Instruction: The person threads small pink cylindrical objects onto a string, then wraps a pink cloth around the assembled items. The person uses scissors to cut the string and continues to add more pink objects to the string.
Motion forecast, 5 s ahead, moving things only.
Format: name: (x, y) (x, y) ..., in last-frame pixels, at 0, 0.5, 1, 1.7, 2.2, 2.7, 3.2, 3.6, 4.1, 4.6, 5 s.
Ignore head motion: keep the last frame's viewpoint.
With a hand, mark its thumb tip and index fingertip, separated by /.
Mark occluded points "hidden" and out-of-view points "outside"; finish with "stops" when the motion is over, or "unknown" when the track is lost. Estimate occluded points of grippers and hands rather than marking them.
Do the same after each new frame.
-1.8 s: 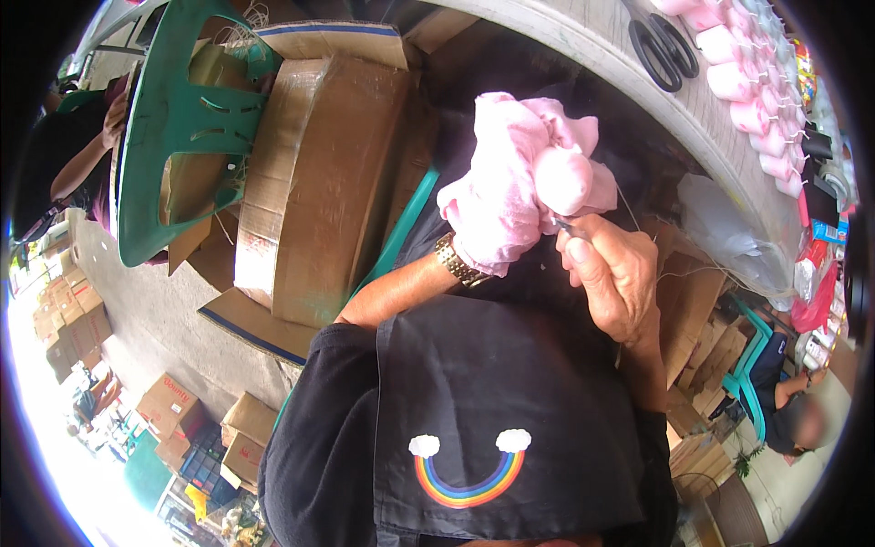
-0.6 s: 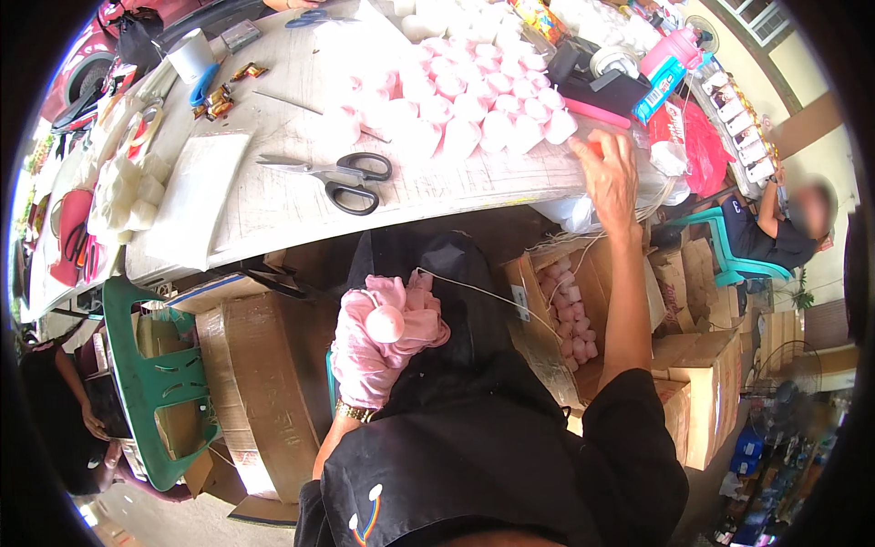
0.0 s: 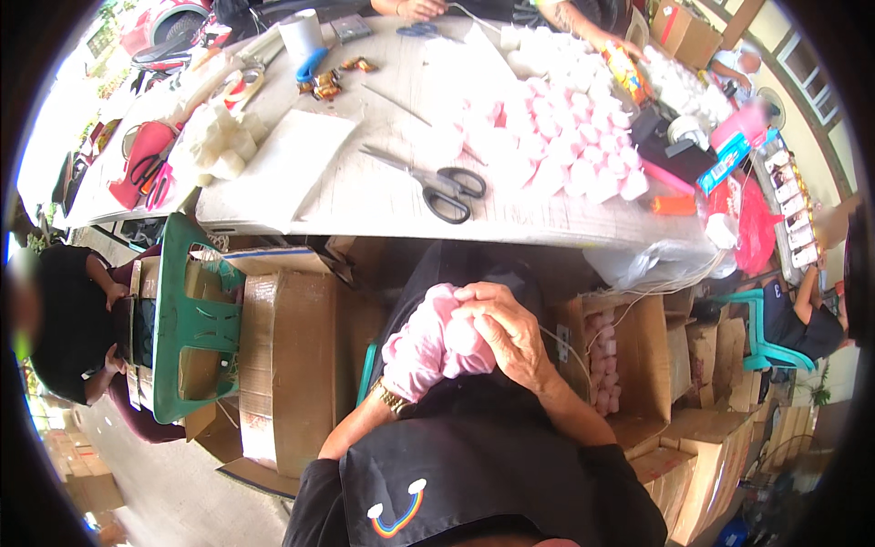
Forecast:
pink cloth: (427, 345) (427, 347) (418, 330) (371, 353) stops
small pink candle: (462, 332) (471, 307) (528, 293) (494, 312) (464, 290) (447, 263) (444, 268) (446, 268) (450, 267) (450, 274) (468, 276)
white wick string: (563, 345) (563, 345) (505, 323) (531, 322) (531, 280) (480, 305) (468, 299) (468, 294) (468, 296) (468, 303) (470, 306)
left hand: (458, 302)/(470, 311) (499, 342)/(495, 323) (385, 313)/(389, 279) (495, 349)/(489, 290) (436, 293)/(472, 257) (414, 260)/(455, 235) (405, 262)/(453, 245) (404, 263)/(450, 248) (410, 262)/(458, 250) (417, 268)/(451, 255) (426, 269)/(466, 260)
right hand: (484, 316)/(466, 308) (470, 331)/(477, 289) (525, 290)/(526, 281) (482, 319)/(493, 285) (535, 292)/(530, 271) (496, 305)/(500, 299) (477, 295)/(481, 288) (488, 293)/(480, 284) (485, 294)/(480, 288) (483, 302)/(482, 302) (482, 301)/(483, 303)

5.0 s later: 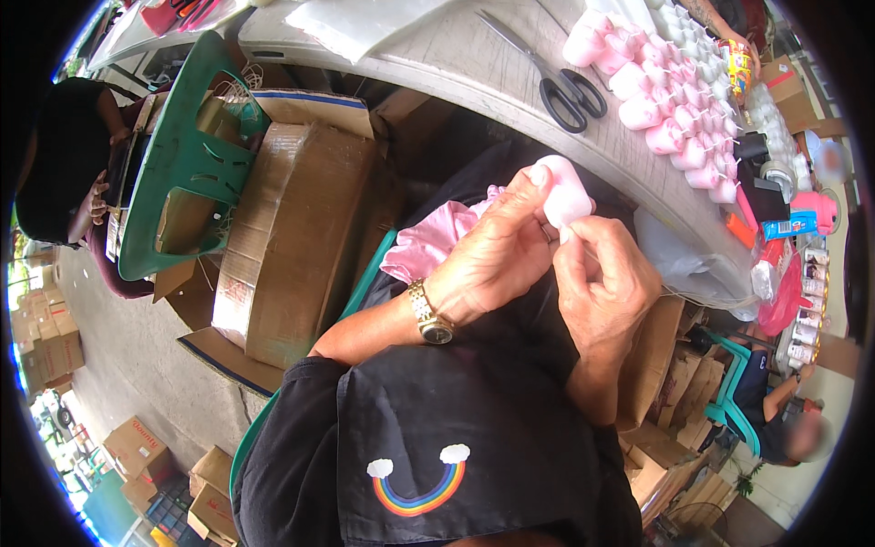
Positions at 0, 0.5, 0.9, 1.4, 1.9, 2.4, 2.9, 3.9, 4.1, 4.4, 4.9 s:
small pink candle: (565, 193) (560, 194) (558, 194) (557, 198) (520, 177) (483, 169) (511, 148) (561, 152) hidden hidden hidden
small pink candle: (582, 46) (582, 46) (582, 46) (582, 46) (582, 46) (582, 46) (582, 46) (582, 69) (595, 78) (599, 77) hidden
white wick string: (567, 227) (565, 229) (570, 229) (568, 229) (609, 247) (616, 239) (647, 294) (594, 307) (584, 337) stops
long thin metal rod: (551, 19) (551, 19) (551, 19) (551, 19) (551, 19) (551, 19) (540, 6) (615, 174) (603, 197) (609, 230) (609, 228)
black-handled scissors: (550, 77) (550, 77) (550, 77) (550, 77) (550, 77) (546, 71) (510, 46) (507, 37) stops
left hand: (522, 165)/(565, 176) (530, 172)/(560, 178) (526, 168)/(556, 174) (535, 178)/(557, 182) (498, 168)/(516, 152) (492, 143)/(511, 144) (524, 117)/(534, 106) (590, 124)/(588, 111) (580, 92)/(591, 52) (565, 67)/(585, 59) (612, 79)/(633, 52)
right hand: (574, 227)/(581, 230) (569, 231)/(579, 234) (573, 240)/(580, 238) (569, 237)/(576, 231) (642, 174)/(639, 150) (611, 119)/(613, 110) (596, 100)/(605, 95) (617, 260)/(621, 269) (602, 299)/(602, 309) (602, 340)/(599, 350) (603, 343)/(599, 352)

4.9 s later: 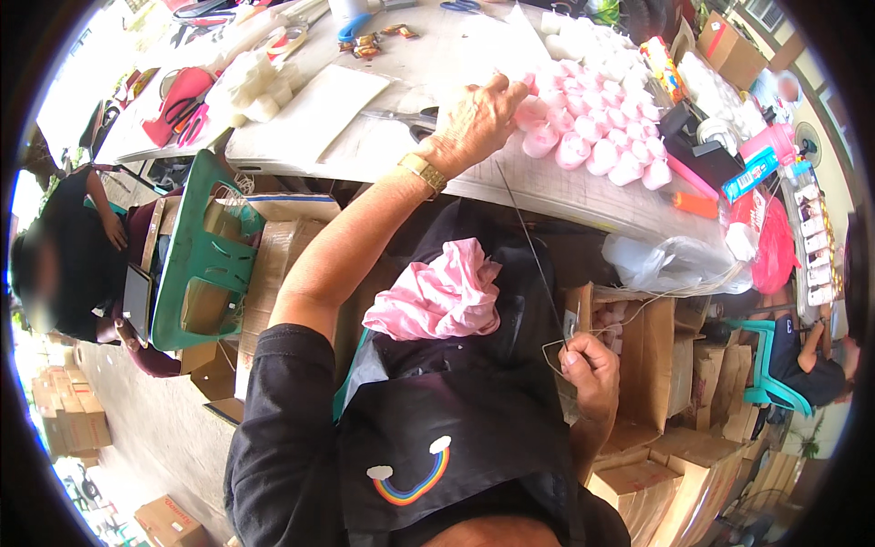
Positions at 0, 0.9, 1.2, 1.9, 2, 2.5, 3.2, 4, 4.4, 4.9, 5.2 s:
small pink candle: hidden (422, 209) (422, 210) (434, 221) (445, 228) (357, 201) (458, 217) (456, 218) (463, 212) (474, 223) (469, 223)
white wick string: (554, 356) (570, 315) (548, 315) (546, 315) (548, 317) (517, 284) (466, 231) (472, 235) (508, 292) (507, 310) (504, 306)
long thin metal rod: (532, 249) (468, 252) (450, 259) (462, 278) (462, 266) (454, 107) (456, 86) stops
left hand: (514, 119)/(521, 88) (381, 180)/(413, 185) (378, 181)/(410, 186) (399, 190)/(425, 189) (420, 197)/(441, 194) (313, 180)/(344, 179) (410, 189)/(458, 178) (421, 206)/(446, 179) (456, 210)/(445, 171) (478, 229)/(460, 177) (477, 232)/(453, 175)
right hand: (567, 354)/(567, 364) (504, 315)/(493, 274) (495, 328)/(475, 283) (488, 321)/(473, 283) (482, 306)/(470, 270) (492, 162)/(487, 139) (474, 230)/(475, 220) (481, 241)/(473, 224) (505, 252)/(503, 235) (505, 250)/(505, 242) (502, 259)/(505, 240)

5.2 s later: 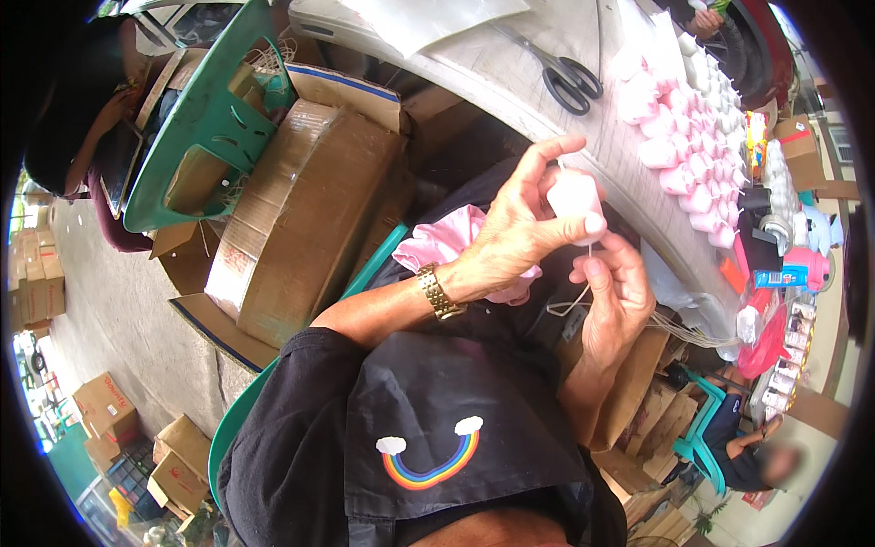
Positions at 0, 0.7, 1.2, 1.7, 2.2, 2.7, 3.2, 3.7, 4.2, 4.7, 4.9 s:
pink cloth: (451, 243) (451, 243) (451, 243) (451, 243) (451, 243) (510, 257) (542, 258) (514, 249) (489, 243) (460, 228) (467, 235)
small pink candle: (576, 202) (563, 266) (444, 116) (464, 314) (487, 290) (487, 290) hidden hidden hidden hidden hidden
small pink candle: hidden hidden hidden hidden hidden (601, 346) (647, 329) (581, 240) (564, 266) (526, 217) (556, 233)
white wick string: (571, 301) (664, 298) (537, 301) (552, 329) (492, 311) (529, 311) (564, 344) (591, 276) hidden hidden hidden
left hand: (604, 228)/(578, 145) (573, 296)/(634, 254) (460, 148)/(488, 117) (474, 325)/(507, 296) (517, 159)/(539, 152) (516, 227)/(501, 217) (535, 207)/(548, 211) (535, 213)/(557, 219) (511, 192)/(536, 201) (475, 177)/(502, 189) (481, 182)/(509, 194)
right hand: (590, 254)/(598, 235) (765, 340)/(760, 338) outside (602, 357)/(599, 359) (549, 356)/(549, 359) (605, 355)/(593, 350) (646, 351)/(628, 314) (567, 265)/(606, 225) (535, 290)/(536, 263) (509, 298)/(522, 263) (498, 278)/(514, 233)

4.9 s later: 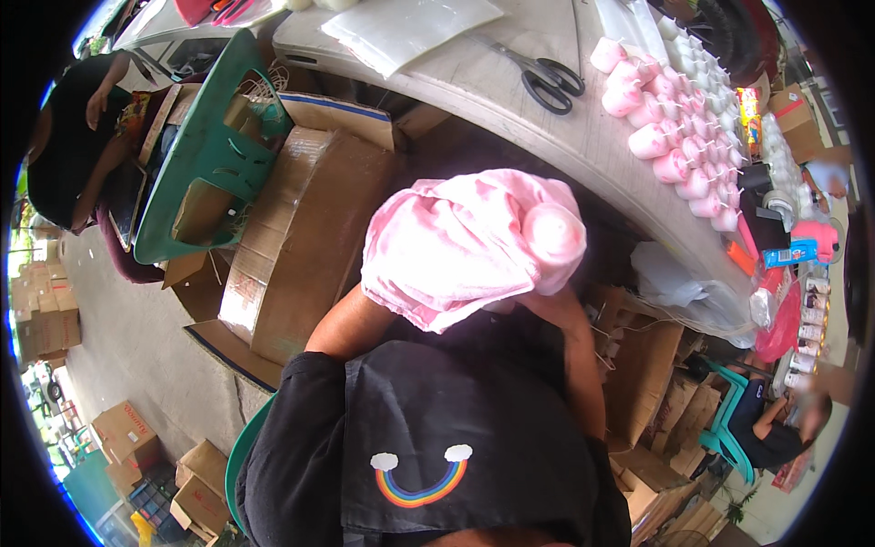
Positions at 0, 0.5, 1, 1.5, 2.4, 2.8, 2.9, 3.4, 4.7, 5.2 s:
pink cloth: (465, 246) (507, 255) (489, 247) (489, 248) (498, 248) (507, 257) (497, 259) (497, 254) (487, 255) (508, 253)
small pink candle: (554, 235) (549, 245) (542, 256) hidden hidden hidden (529, 270) (574, 253) (525, 229) (551, 182)
white wick string: hidden (580, 361) (563, 327) (552, 325) (549, 348) (551, 352) (550, 357) (553, 348) (541, 337) (554, 337)
left hand: (471, 192)/(501, 202) (502, 211)/(528, 224) (511, 201)/(534, 213) (519, 197)/(541, 214) (536, 194)/(538, 220) (548, 209)/(548, 232) (549, 208)/(548, 230) (568, 243)/(556, 243) (501, 285)/(495, 285) (566, 200)/(567, 163)
right hand: (502, 286)/(515, 240) (595, 290)/(608, 258) (607, 215)/(597, 216) (575, 207)/(574, 215) (570, 237)/(576, 242) (599, 256)/(600, 253) (580, 244)/(586, 248) (564, 266)/(586, 225) (533, 212)/(523, 223) (584, 170)/(568, 175)

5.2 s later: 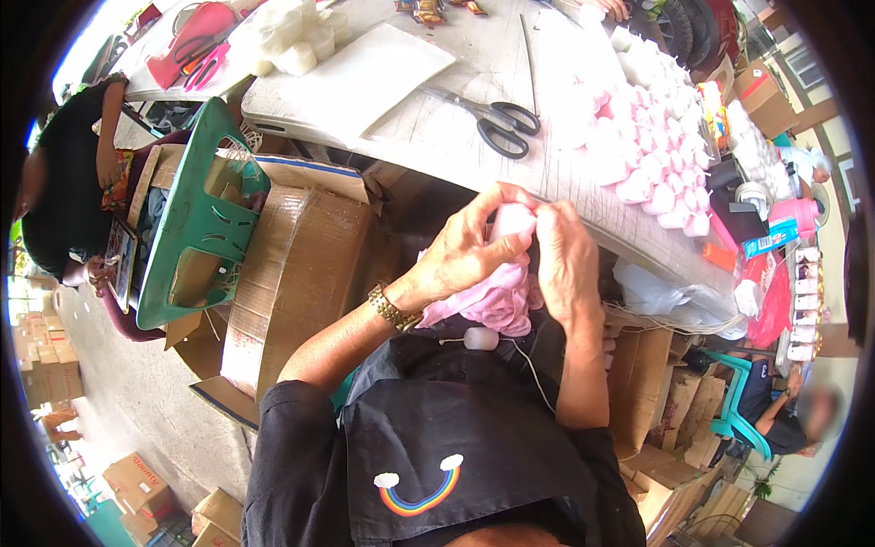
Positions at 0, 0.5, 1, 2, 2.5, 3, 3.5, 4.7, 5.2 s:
small pink candle: (514, 226) (474, 184) (495, 226) (518, 245) (473, 225) (468, 226) (471, 224) (440, 229) (501, 286)
white wick string: (533, 369) (511, 368) (515, 372) (529, 392) (525, 393) (525, 398) (525, 397) (563, 274) (540, 325)
long thin metal rod: (529, 64) (529, 64) (528, 60) (556, 230) (514, 295) (515, 300) (511, 295) (512, 96) (532, 120)
black-handled scissors: (485, 116) (443, 107) stops
left hand: (530, 242)/(529, 204) (482, 197)/(492, 170) (507, 207)/(515, 209) (525, 200)/(552, 223) (480, 239)/(476, 157) (487, 246)/(488, 208) (479, 241)/(490, 204) (442, 213)/(460, 208) (518, 252)/(532, 264)
right hand: (544, 210)/(531, 214) (526, 125)/(538, 113) (524, 121)/(545, 123) (559, 320)/(564, 288) (564, 378)/(555, 347) (570, 390)/(560, 357) (566, 385)/(557, 350) (568, 167)/(562, 154) (536, 263)/(535, 252)

